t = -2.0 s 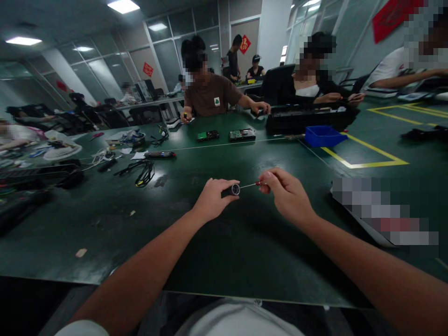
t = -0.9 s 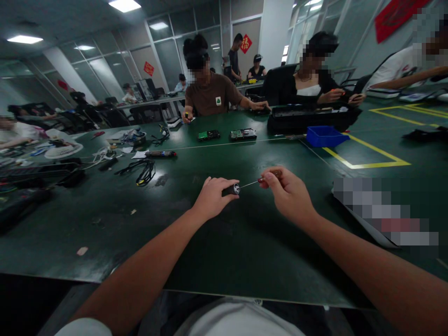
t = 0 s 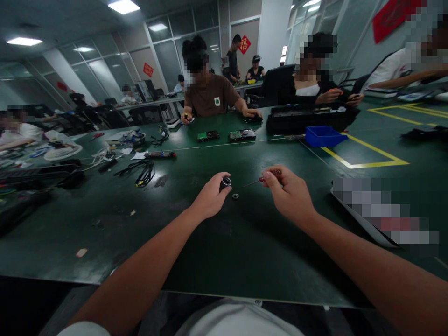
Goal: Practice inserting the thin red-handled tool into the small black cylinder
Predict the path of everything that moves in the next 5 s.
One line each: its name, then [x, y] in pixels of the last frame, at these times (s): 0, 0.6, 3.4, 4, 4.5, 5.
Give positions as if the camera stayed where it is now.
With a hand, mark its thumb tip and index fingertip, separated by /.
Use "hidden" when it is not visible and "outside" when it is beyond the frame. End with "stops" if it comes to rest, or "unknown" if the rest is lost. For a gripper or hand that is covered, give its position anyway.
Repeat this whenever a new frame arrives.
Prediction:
small black cylinder: [225, 183] [232, 195] hidden hidden hidden hidden
small black cylinder: hidden hidden hidden hidden [93, 194] [182, 182]
left hand: [229, 188]/[230, 176] [239, 200]/[239, 193] unknown

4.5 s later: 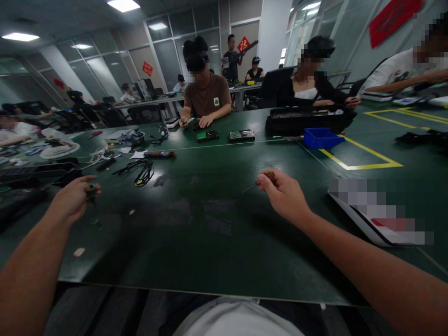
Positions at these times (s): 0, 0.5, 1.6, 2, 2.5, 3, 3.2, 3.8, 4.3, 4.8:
small black cylinder: [91, 193] [181, 181] [227, 190] [227, 190] [226, 190] [227, 191] [226, 191] [229, 188] [228, 190] [228, 193]
left hand: [96, 192]/[97, 180] [185, 179]/[191, 172] [232, 196]/[235, 183] [232, 196]/[235, 182] [232, 196]/[235, 183] [232, 198]/[236, 184] [232, 197]/[235, 184] [235, 195]/[237, 180] [233, 197]/[236, 183] [233, 198]/[236, 184]
right hand: [259, 175]/[257, 180] [257, 177]/[254, 178] [259, 174]/[255, 176] [259, 174]/[255, 177] [252, 182]/[255, 186] [257, 179]/[252, 187] [257, 182]/[251, 184] [265, 169]/[261, 177] [264, 170]/[260, 175] [258, 177]/[255, 180]

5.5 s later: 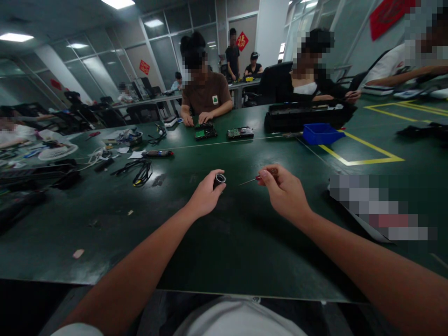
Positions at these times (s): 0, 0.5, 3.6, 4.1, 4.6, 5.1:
small black cylinder: hidden hidden hidden [41, 212] [60, 203] [150, 174]
left hand: [224, 185]/[224, 173] [221, 186]/[223, 183] unknown

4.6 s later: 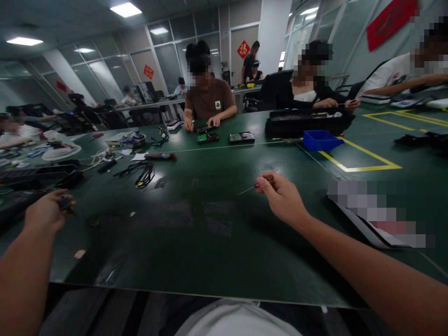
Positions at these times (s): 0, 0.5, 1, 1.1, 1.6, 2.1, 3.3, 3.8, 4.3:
thin red-handled screwdriver: [256, 186] [257, 186] [254, 191] [252, 194] [256, 185] [255, 184] [254, 188] [255, 184] [259, 182]
small black cylinder: [64, 203] [153, 176] [226, 187] [229, 195] stops
left hand: [66, 201]/[66, 194] [158, 176]/[162, 163] [229, 192]/[235, 181] [231, 204]/[236, 183] [231, 198]/[236, 187] [233, 197]/[237, 186] stops
right hand: [258, 178]/[255, 182] [258, 179]/[256, 182] [253, 188]/[250, 188] [250, 189]/[250, 193] [259, 180]/[256, 180] [258, 180]/[256, 180] [258, 183]/[252, 185] [257, 180]/[256, 182] [264, 170]/[262, 177]

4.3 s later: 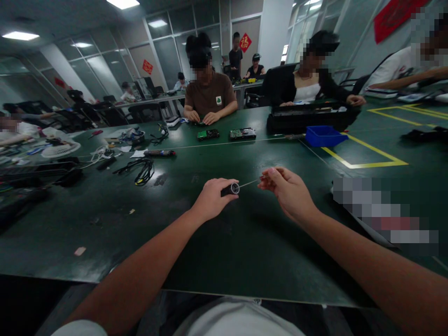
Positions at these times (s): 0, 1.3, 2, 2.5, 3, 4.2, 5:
thin red-handled screwdriver: [260, 179] [257, 187] [257, 182] [257, 184] [260, 179] [263, 179] [268, 174]
small round metal cap: [235, 188] [233, 188] [232, 187] [233, 188] [236, 187] [242, 191] [245, 196]
right hand: [266, 167]/[263, 174] [261, 177]/[253, 185] [260, 177]/[258, 177] [261, 176]/[257, 180] [267, 167]/[263, 176] [266, 172]/[264, 176] [273, 168]/[270, 171]

